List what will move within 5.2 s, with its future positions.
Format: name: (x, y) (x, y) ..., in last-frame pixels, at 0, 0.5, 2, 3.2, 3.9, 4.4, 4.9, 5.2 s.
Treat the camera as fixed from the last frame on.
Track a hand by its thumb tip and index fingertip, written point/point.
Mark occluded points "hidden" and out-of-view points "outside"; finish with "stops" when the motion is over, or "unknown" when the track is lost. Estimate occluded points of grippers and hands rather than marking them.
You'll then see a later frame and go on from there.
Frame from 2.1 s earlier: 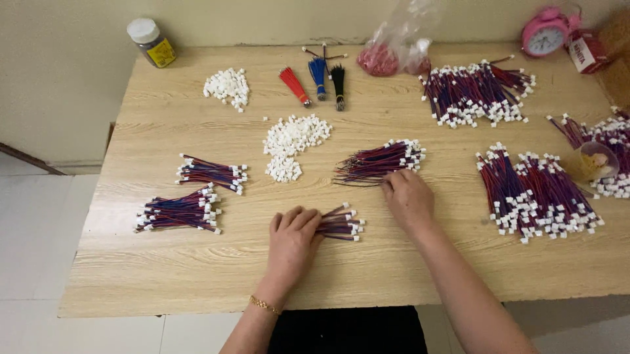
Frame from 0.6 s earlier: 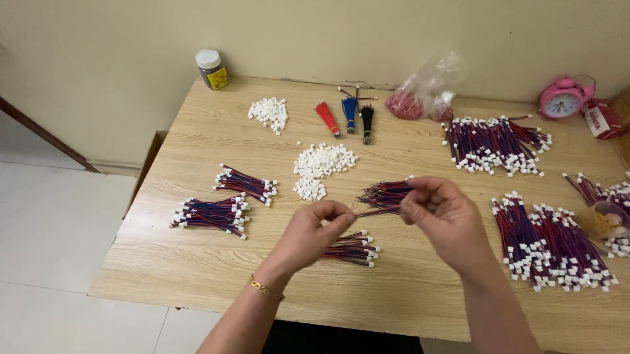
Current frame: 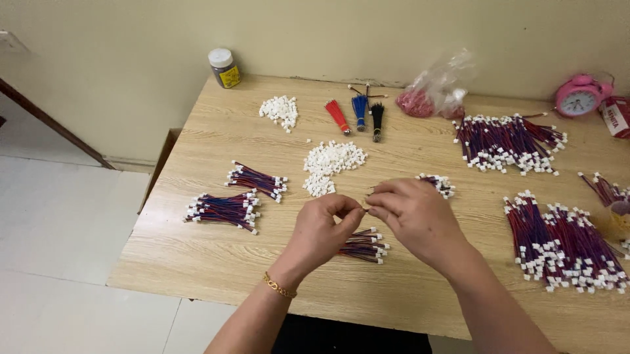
red and blue wire lead with white plug: (368, 209) (370, 206) (360, 213) (356, 215) stops
left hand: (363, 211)/(363, 212) (345, 205)/(351, 208) (347, 211)/(350, 211) (346, 210)/(349, 212) (346, 215)/(351, 217) (343, 212)/(349, 215) (346, 213)/(349, 216) (348, 214)/(350, 216)
right hand: (371, 208)/(369, 204) (378, 206)/(373, 213) (367, 213)/(363, 219) (358, 212)/(355, 214) stops

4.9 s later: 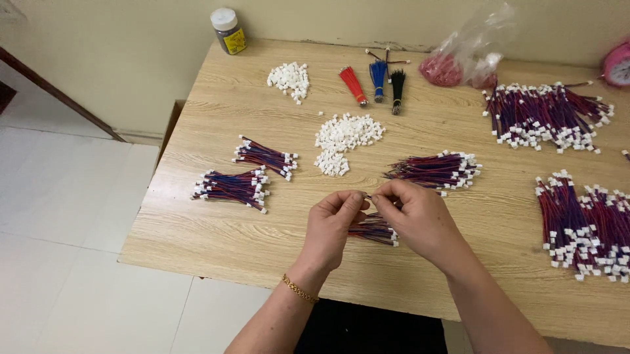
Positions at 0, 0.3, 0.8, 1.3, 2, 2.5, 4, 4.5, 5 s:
red and blue wire lead with white plug: (370, 198) (369, 200) (362, 206) (363, 198) (376, 191) (378, 199) (377, 215) stops
small white connector housing: hidden hidden hidden hidden hidden (348, 188) (367, 213) stops
left hand: (359, 194)/(363, 197) (361, 195)/(363, 197) (352, 204)/(358, 206) (356, 201)/(357, 194) (322, 173)/(318, 168) (347, 191)/(348, 181) (360, 214)/(359, 198) (364, 215)/(362, 198) (366, 218)/(366, 205)
right hand: (375, 196)/(372, 199) (375, 198)/(371, 201) (366, 210)/(363, 208) (369, 201)/(367, 201) (379, 194)/(376, 197) (381, 201)/(378, 205) (380, 216)/(380, 222) stops

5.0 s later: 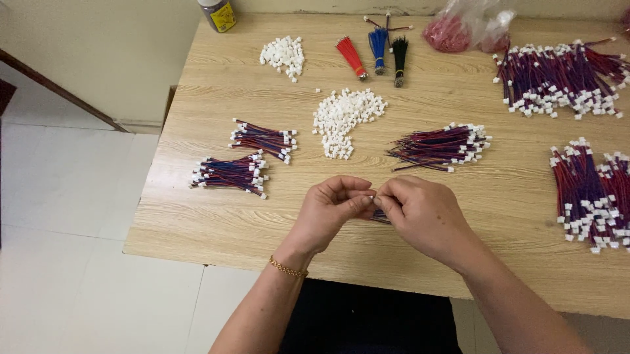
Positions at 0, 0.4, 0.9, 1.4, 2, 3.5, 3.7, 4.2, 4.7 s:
red and blue wire lead with white plug: (421, 166) (421, 166) (421, 166) (421, 166) (433, 163) (399, 189) (383, 194) (382, 190) (385, 187)
small white connector housing: (372, 198) (368, 191) (370, 192) (343, 194) hidden hidden hidden hidden hidden
left hand: (369, 200)/(368, 186) (363, 193)/(362, 176) (364, 194)/(366, 187) (341, 194)/(344, 187) (341, 191)/(343, 183) (366, 194)/(365, 203) (372, 196)/(373, 198) (377, 193)/(376, 186) (379, 189)/(377, 186)
right hand: (382, 198)/(386, 204) (380, 193)/(379, 199) (378, 194)/(380, 201) (428, 181)/(429, 177) (455, 174)/(461, 168) (435, 180)/(434, 165) (385, 197)/(386, 185) (391, 189)/(383, 193) (389, 187)/(384, 190)

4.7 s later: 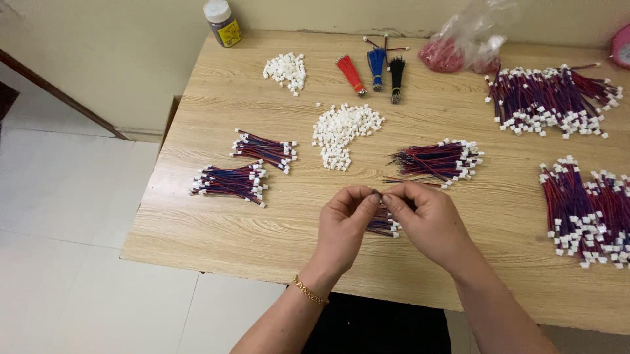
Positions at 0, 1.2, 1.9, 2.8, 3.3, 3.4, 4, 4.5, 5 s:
red and blue wire lead with white plug: (382, 196) (375, 197) (378, 194) (379, 196) (378, 198) (378, 198) (373, 198) (366, 196) (380, 179)
left hand: (376, 198)/(374, 196) (365, 193)/(367, 194) (359, 196)/(365, 191) (362, 194)/(370, 192) (365, 197)/(367, 196) (366, 196)/(368, 195) (362, 196)/(364, 196) (356, 194)/(360, 193) (344, 170)/(341, 164)
right hand: (386, 197)/(381, 200) (382, 200)/(373, 195) (385, 199)/(380, 196) (385, 200)/(381, 201) (383, 201)/(383, 202) (382, 202)/(381, 202) (379, 202)/(373, 203) (368, 197)/(367, 201) (381, 184)/(380, 186)

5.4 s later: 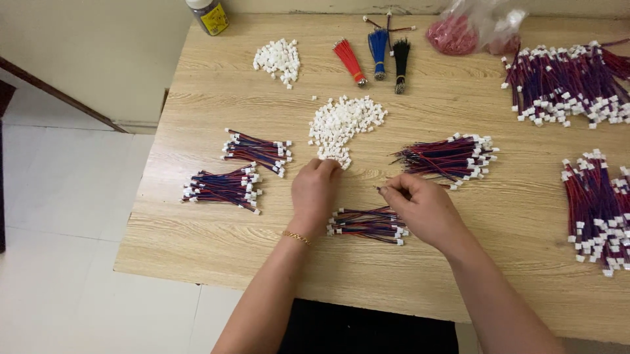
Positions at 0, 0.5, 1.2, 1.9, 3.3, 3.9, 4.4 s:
red and blue wire lead with white plug: (385, 190) (380, 212) (381, 225) (380, 222) stops
small white connector housing: hidden (360, 212) (373, 222) (371, 218) (366, 220) stops
left hand: (342, 171)/(337, 168) (354, 212)/(359, 202) (369, 220)/(373, 219) (363, 216)/(368, 212) (358, 223)/(363, 211) (361, 224)/(366, 217) (364, 223)/(364, 219)
right hand: (388, 198)/(385, 200) (384, 213)/(379, 214) (382, 231)/(380, 233) (383, 226)/(386, 231) (382, 235)/(383, 238) (379, 231)/(383, 235) (376, 228)/(379, 235)

